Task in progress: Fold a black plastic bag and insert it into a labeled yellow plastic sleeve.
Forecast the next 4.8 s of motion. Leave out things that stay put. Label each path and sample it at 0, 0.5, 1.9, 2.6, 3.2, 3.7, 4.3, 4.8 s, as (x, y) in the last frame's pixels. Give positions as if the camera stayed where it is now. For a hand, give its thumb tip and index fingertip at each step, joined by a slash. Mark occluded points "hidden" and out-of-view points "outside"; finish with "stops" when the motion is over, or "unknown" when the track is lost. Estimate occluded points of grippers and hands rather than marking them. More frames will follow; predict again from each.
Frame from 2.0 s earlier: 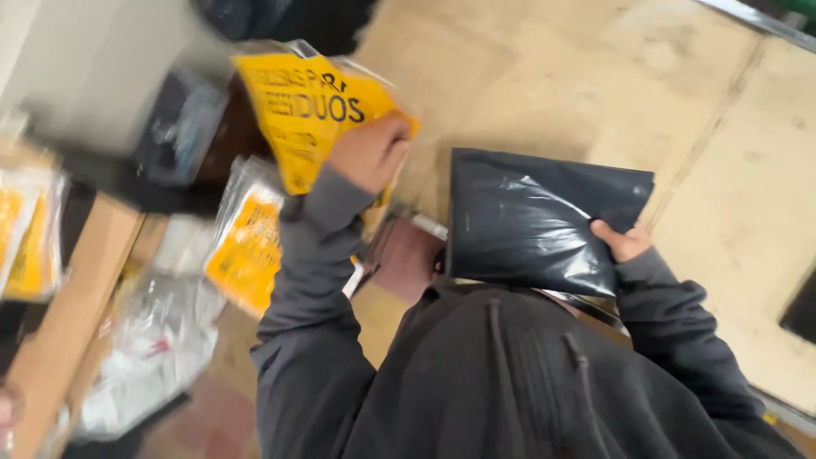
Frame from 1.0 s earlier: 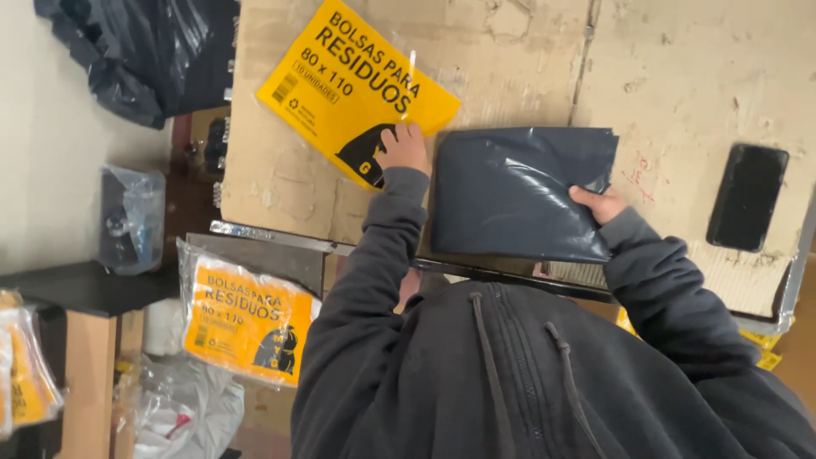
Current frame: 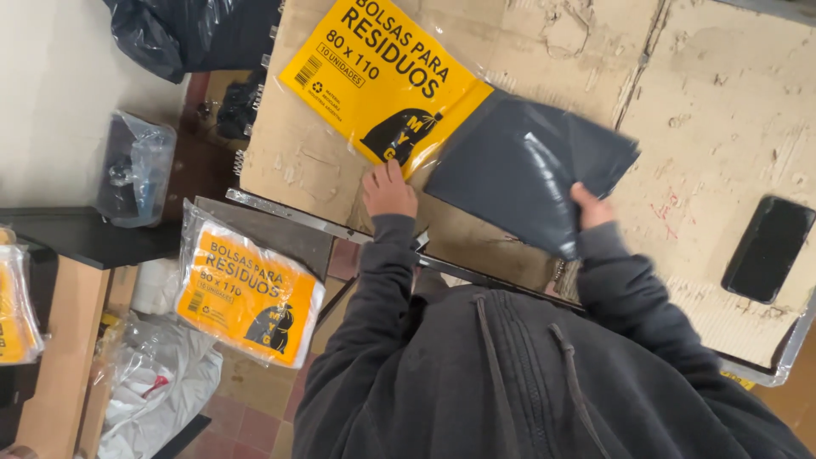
yellow labeled plastic sleeve: (385, 83) (378, 63) outside outside hidden hidden hidden hidden
black plastic bag: (529, 172) (443, 207) outside hidden hidden hidden hidden hidden
black plastic bag: hidden hidden hidden outside outside (540, 163) (529, 126) (519, 129)
left hand: (405, 185)/(392, 158) (366, 176)/(359, 154) (696, 193)/(701, 192) (589, 14)/(591, 29) outside/(540, 6) (396, 194)/(394, 162) (401, 82)/(376, 68) (341, 179)/(328, 172)
right hand: (575, 182)/(571, 180) (496, 123)/(492, 119) outside (730, 361)/(730, 368) (646, 314)/(644, 316) (650, 237)/(701, 233) (635, 209)/(662, 204) (599, 270)/(620, 271)

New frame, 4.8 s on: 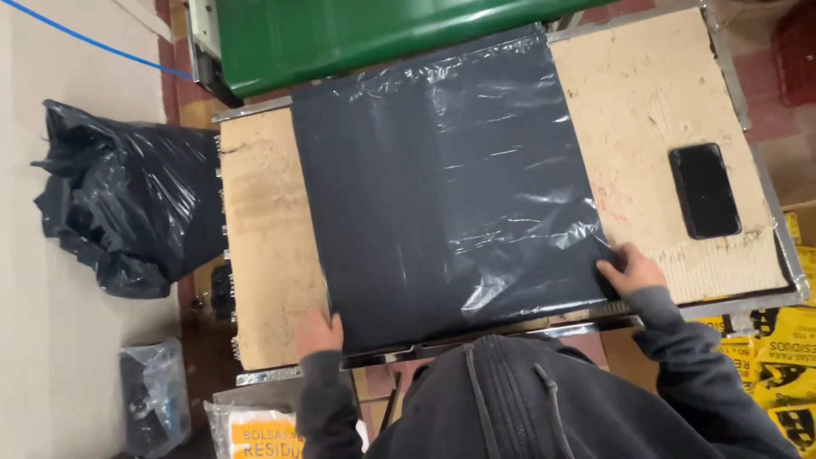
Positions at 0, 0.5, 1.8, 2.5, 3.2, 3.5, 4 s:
black plastic bag: (449, 198) (445, 165) (493, 183) (491, 238) (533, 282) (549, 251) (539, 281)
left hand: (338, 316)/(324, 317) (459, 158)/(443, 129) (338, 190)/(336, 181) (473, 259)/(446, 218) (496, 306)/(490, 305) (466, 242)/(459, 258) (513, 236)/(500, 229)
right hand: (598, 264)/(617, 255) (540, 78)/(556, 81) (619, 123)/(622, 122) (487, 246)/(495, 202) (504, 341)/(488, 323) (563, 284)/(543, 284) (595, 254)/(624, 214)

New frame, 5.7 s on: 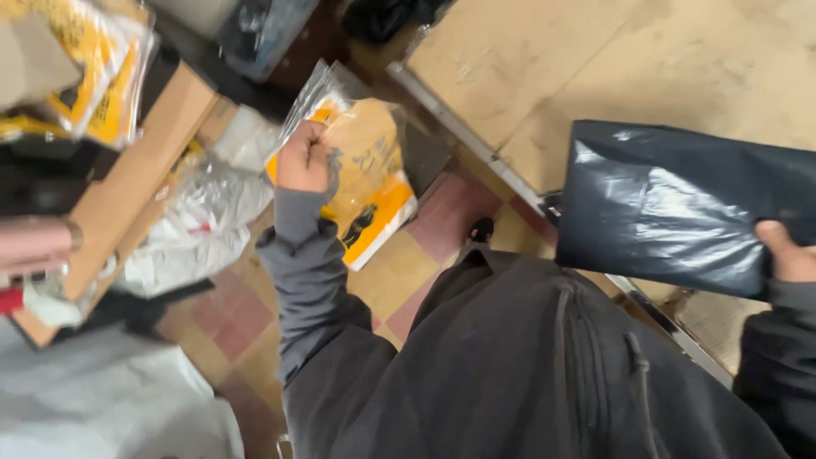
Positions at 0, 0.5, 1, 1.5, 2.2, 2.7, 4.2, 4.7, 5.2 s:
black plastic bag: hidden (648, 274) (636, 245) (568, 190) (548, 210) (582, 207) hidden hidden hidden
yellow labeled plastic sleeve: (351, 159) outside (640, 69) (635, 28) (644, 144) (713, 154) outside outside hidden
left hand: (321, 148)/(328, 138) (631, 127)/(647, 101) (597, 140)/(629, 111) (521, 112)/(525, 90) (470, 201)/(499, 179) (547, 154)/(549, 146) (770, 217)/(756, 224) (755, 84)/(742, 91) (691, 8)/(711, 19)

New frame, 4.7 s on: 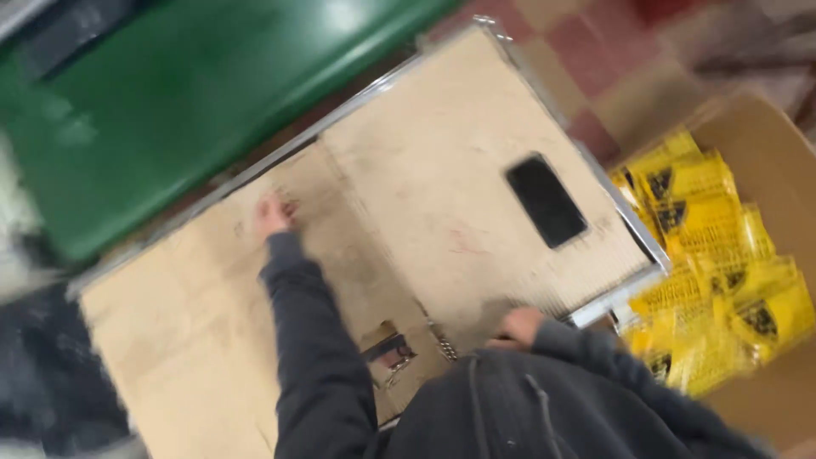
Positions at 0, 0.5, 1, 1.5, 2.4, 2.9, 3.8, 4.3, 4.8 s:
black plastic bag: (83, 28) (187, 157) (126, 422) (276, 317) (306, 316) (283, 255) (314, 292) (268, 340) (320, 350)
left hand: (270, 190)/(277, 194) (195, 233)/(215, 211) outside (107, 381)/(73, 357) (224, 362)/(221, 369) (242, 266)/(218, 251) (196, 285)/(185, 274) (259, 432)/(247, 423) (326, 350)/(288, 325)
right hand: (490, 345)/(502, 342) (477, 337)/(493, 336) (405, 287)/(414, 251) (438, 230)/(440, 226) (408, 211)/(421, 188) (341, 130)/(352, 118) (359, 162)/(349, 153) (443, 294)/(436, 287) (350, 323)/(340, 282)

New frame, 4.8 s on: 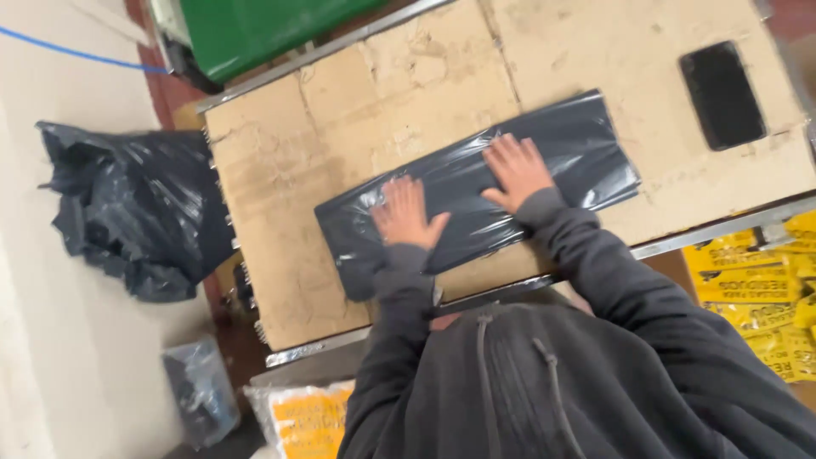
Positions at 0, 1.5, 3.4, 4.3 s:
black plastic bag: (474, 194) (556, 208) hidden (578, 214)
yellow labeled plastic sleeve: (306, 423) (306, 423) (333, 441) (378, 147)
left hand: (448, 214)/(418, 178) (515, 168)/(497, 157) outside (426, 226)/(418, 215)
right hand: (484, 191)/(488, 145) (615, 183)/(638, 144) unknown

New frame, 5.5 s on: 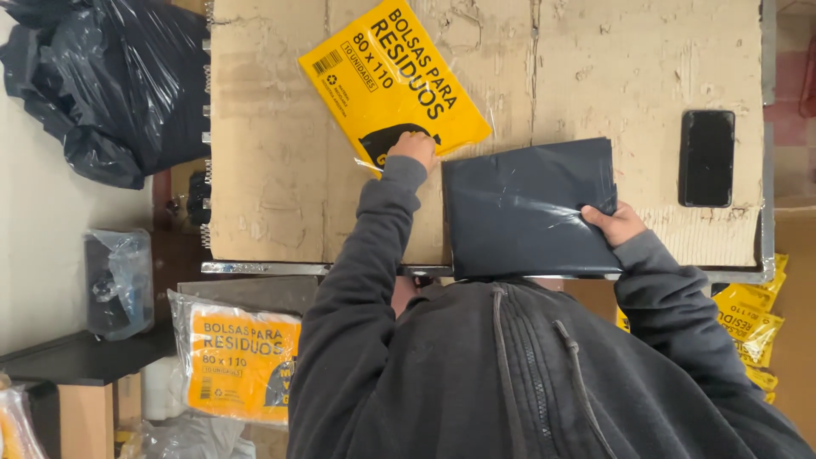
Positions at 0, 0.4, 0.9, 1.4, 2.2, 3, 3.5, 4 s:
black plastic bag: (529, 210) (527, 201) (519, 177) (457, 211) (560, 270) hidden hidden hidden
yellow labeled plastic sleeve: (395, 87) (391, 95) (390, 83) (388, 93) (557, 207) outside hidden hidden
black plastic bag: hidden hidden hidden hidden hidden outside (503, 33) (463, 196)
left hand: (433, 157)/(429, 153) (440, 180)/(429, 147) (403, 175)/(398, 159) (378, 194)/(372, 169) (523, 287)/(541, 289) (425, 8)/(445, 0) (403, 167)/(417, 150) (279, 316)/(291, 298)
right hand: (586, 210)/(582, 210) (580, 199)/(575, 199) (561, 192)/(560, 184) (489, 131)/(489, 129) (543, 281)/(574, 222) outside (633, 202)/(653, 171) (585, 308)/(579, 290)

